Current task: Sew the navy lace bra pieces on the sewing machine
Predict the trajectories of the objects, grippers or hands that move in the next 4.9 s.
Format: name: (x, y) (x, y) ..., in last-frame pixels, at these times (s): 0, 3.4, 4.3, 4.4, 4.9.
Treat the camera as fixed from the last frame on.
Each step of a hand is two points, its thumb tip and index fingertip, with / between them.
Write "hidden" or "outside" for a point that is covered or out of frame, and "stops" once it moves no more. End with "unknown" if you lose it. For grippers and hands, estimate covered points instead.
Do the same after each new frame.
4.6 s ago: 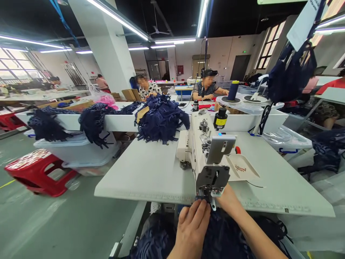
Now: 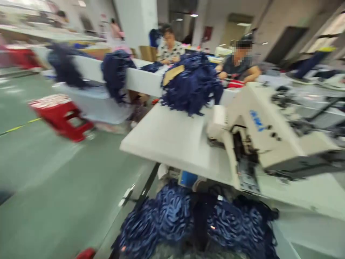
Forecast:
bundle of navy lace bra pieces: (156, 219) outside hidden hidden hidden
navy lace bra piece: hidden hidden (232, 226) (237, 227) (255, 246)

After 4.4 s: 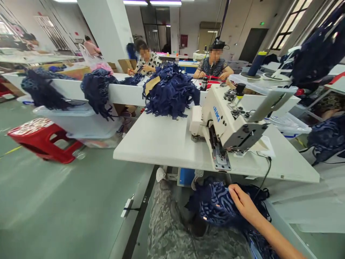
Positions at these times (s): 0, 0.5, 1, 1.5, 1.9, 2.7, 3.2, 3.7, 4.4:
navy lace bra piece: (218, 204) (223, 208) (247, 205) (244, 192) (238, 189) (242, 188) (242, 187) (238, 189) (239, 209)
right hand: (230, 190)/(228, 194) (230, 224)/(229, 228) (254, 187)/(233, 182) (238, 154)/(237, 161) (227, 148)/(221, 147) (226, 146)/(221, 139) (225, 146)/(220, 138) (237, 166)/(228, 162) (237, 198)/(231, 197)

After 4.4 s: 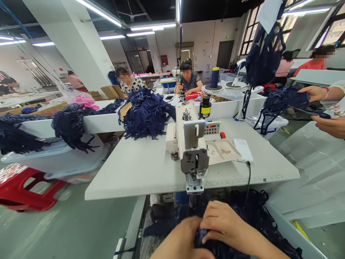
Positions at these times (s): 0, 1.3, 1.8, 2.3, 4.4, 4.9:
navy lace bra piece: (210, 243) (209, 213) (210, 211) (211, 211) hidden hidden
left hand: (208, 250)/(202, 231) (196, 200)/(201, 188) (195, 200)/(198, 187) (193, 198)/(199, 186) unknown
right hand: (204, 231)/(201, 229) (200, 171)/(197, 172) (196, 169)/(190, 167) (196, 169)/(188, 165) (343, 111)/(336, 119) (246, 177)/(239, 179)

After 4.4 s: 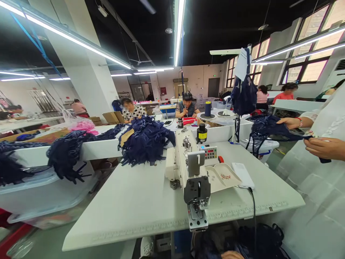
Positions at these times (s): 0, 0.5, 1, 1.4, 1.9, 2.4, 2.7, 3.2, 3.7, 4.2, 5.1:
navy lace bra piece: hidden hidden (224, 254) (218, 255) (221, 254) (222, 251) (222, 252) outside outside outside outside
right hand: (317, 138)/(314, 145) (250, 206)/(244, 209) (219, 226)/(210, 233) (205, 201)/(205, 204) (198, 197)/(192, 188) (197, 192)/(192, 187) (196, 195)/(191, 189) (216, 230)/(210, 222) (263, 248)/outside outside (302, 212)/(297, 218)

